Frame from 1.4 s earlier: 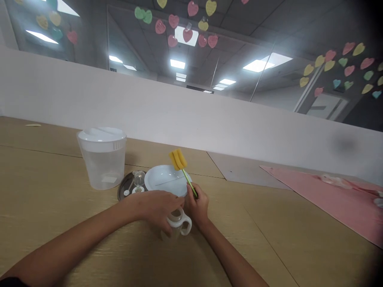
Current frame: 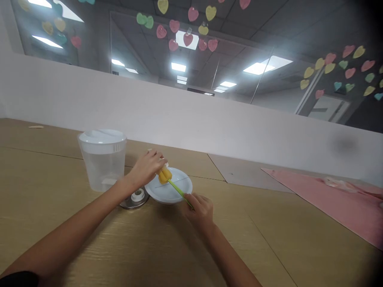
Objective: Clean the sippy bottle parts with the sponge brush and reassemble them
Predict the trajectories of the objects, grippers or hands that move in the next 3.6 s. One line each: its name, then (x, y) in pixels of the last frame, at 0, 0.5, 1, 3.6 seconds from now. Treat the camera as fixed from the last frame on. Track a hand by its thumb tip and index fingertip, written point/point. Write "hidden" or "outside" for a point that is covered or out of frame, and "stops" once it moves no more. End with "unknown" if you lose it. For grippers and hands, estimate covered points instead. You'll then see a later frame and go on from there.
yellow sponge brush with green handle: (174, 185) (175, 187) (173, 190) (193, 198)
clear sippy bottle with white handles: (157, 165) (161, 170) (164, 174) (170, 215)
left hand: (155, 165)/(165, 163) (160, 170)/(171, 168) (164, 177)/(173, 172) (171, 216)/(186, 193)
right hand: (191, 197)/(183, 197) (191, 202)/(183, 198) (180, 204)/(173, 197) (198, 194)/(196, 191)

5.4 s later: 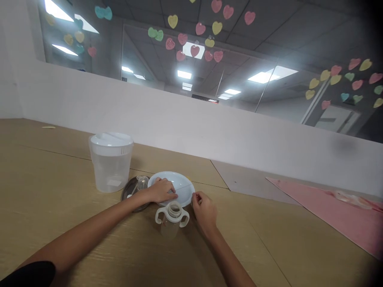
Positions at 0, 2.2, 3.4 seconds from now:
clear plastic vent insert: (142, 183) hidden (174, 182)
right hand: (196, 193)/(193, 200) (208, 185)/(210, 184) (180, 222)/(173, 225)

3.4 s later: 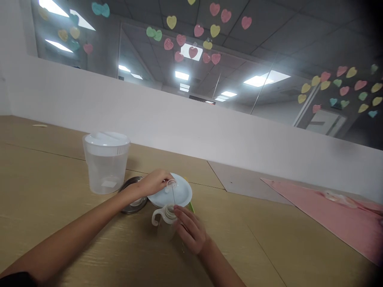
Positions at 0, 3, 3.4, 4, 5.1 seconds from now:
thin wire straw brush: (174, 196) (186, 201) (182, 200) (178, 197) (187, 195)
clear plastic vent insert: (171, 183) hidden (176, 192) (173, 185) (171, 191)
right hand: (177, 224)/(170, 227) (186, 204)/(183, 199) (184, 207)/(181, 205) (188, 214)/(184, 211) (190, 204)/(188, 203)

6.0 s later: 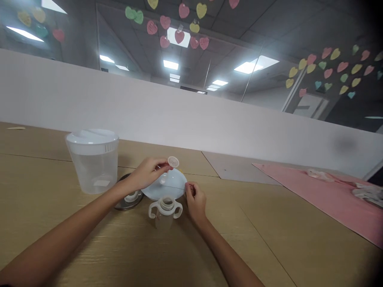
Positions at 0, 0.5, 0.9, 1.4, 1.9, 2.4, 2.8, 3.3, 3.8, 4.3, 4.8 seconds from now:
clear plastic vent insert: (172, 163) (181, 185) (173, 197) (167, 204) stops
white bottle collar with nipple: (131, 197) (131, 197) (131, 197) (131, 197) (129, 195) (159, 184) (181, 203) (180, 200) (187, 200) (187, 203) (186, 199)
left hand: (171, 167)/(171, 173) (179, 186)/(173, 195) (169, 197)/(167, 202) (133, 182)/(134, 182) (128, 191)/(134, 185) (153, 181)/(156, 183) (173, 196)/(180, 199) (172, 187)/(177, 193) (174, 189)/(179, 194) (172, 188)/(178, 194) (165, 209)/(178, 179)
right hand: (187, 184)/(185, 187) (185, 186)/(183, 186) (186, 185)/(183, 186) (186, 185)/(184, 186) (185, 194)/(179, 187) (190, 188)/(185, 185) (177, 214)/(183, 189) (176, 210)/(183, 191) (182, 207)/(186, 191) (182, 211)/(187, 193) (183, 207)/(192, 194)

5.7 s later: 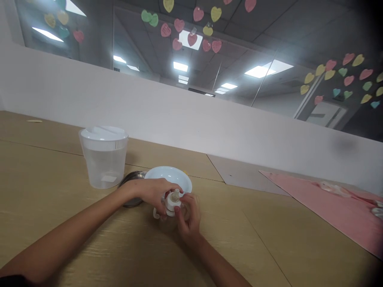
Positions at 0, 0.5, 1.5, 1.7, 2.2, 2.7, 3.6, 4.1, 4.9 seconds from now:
left hand: (165, 215)/(182, 199) (164, 215)/(176, 202) (164, 215)/(169, 202) (163, 215)/(169, 202) (163, 215)/(177, 201) (162, 213)/(184, 187) (165, 215)/(188, 195) (165, 216)/(185, 196) (166, 215)/(179, 200)
right hand: (178, 206)/(179, 200) (179, 206)/(179, 199) (183, 205)/(182, 204) (177, 213)/(175, 212) (180, 207)/(182, 198) (172, 217)/(166, 209) (178, 196)/(172, 192) (179, 194)/(180, 194) (179, 193)/(173, 191)

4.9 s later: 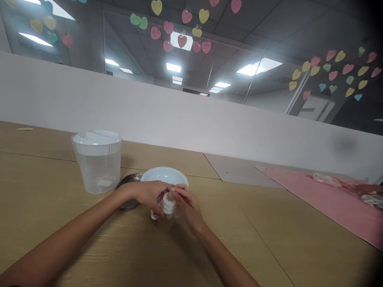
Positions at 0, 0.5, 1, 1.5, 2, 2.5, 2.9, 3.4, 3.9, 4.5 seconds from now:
right hand: (174, 192)/(169, 190) (175, 191)/(176, 193) (175, 192)/(168, 190) (175, 193)/(170, 196) (172, 194)/(172, 194) (174, 192)/(172, 192) (181, 186)/(177, 190) (178, 189)/(175, 190) (178, 188)/(175, 192) (180, 186)/(178, 188)

